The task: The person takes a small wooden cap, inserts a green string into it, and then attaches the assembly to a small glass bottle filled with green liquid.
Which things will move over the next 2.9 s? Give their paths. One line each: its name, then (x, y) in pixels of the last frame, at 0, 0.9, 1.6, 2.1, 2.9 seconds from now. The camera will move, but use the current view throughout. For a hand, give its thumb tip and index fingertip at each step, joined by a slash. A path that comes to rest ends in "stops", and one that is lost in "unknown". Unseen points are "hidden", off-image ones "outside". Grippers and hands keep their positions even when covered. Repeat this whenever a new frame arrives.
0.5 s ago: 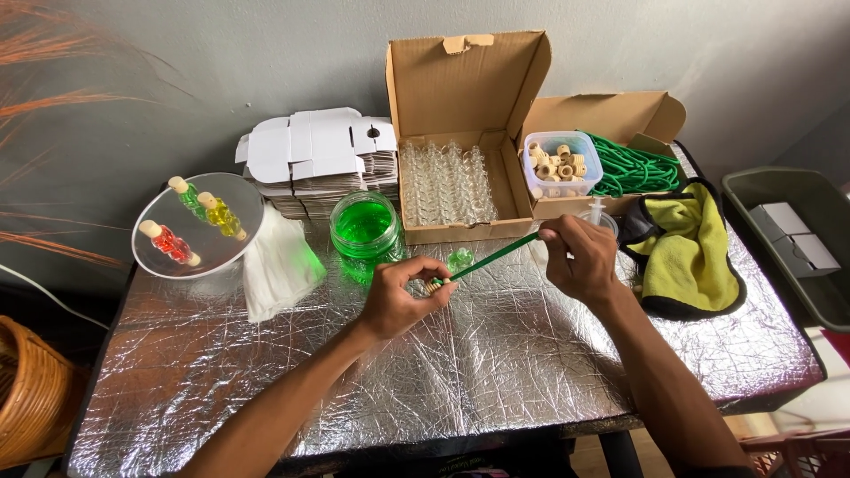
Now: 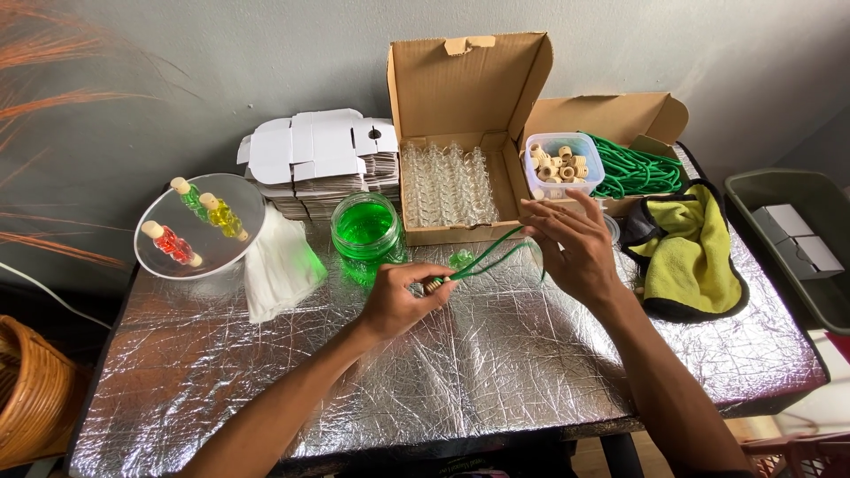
green string: (499, 250) (498, 271) (504, 291) (508, 304) (500, 309)
small wooden bead: hidden (535, 197) (504, 240) (487, 265) (473, 265)
left hand: (451, 287)/(453, 278) (452, 291)/(455, 273) (465, 312)/(464, 290) (480, 302)/(465, 294) (451, 283)/(449, 269)
right hand: (523, 222)/(526, 225) (537, 214)/(539, 209) (465, 290)/(449, 272) (490, 266)/(487, 251) (479, 274)/(468, 260)

